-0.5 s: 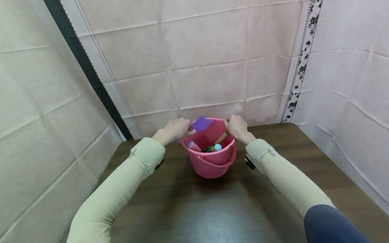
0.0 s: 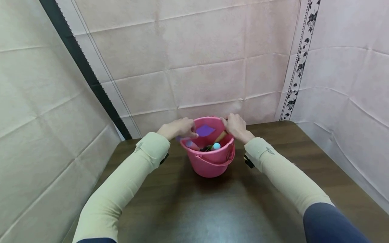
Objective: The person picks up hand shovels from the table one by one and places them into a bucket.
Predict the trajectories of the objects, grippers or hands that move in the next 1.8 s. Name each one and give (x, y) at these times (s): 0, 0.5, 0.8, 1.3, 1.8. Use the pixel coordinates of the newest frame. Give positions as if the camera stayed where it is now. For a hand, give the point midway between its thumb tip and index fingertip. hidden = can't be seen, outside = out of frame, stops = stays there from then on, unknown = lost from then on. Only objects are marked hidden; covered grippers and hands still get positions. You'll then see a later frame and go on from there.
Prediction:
purple plastic hand shovel: (199, 132) (201, 137) (202, 141) stops

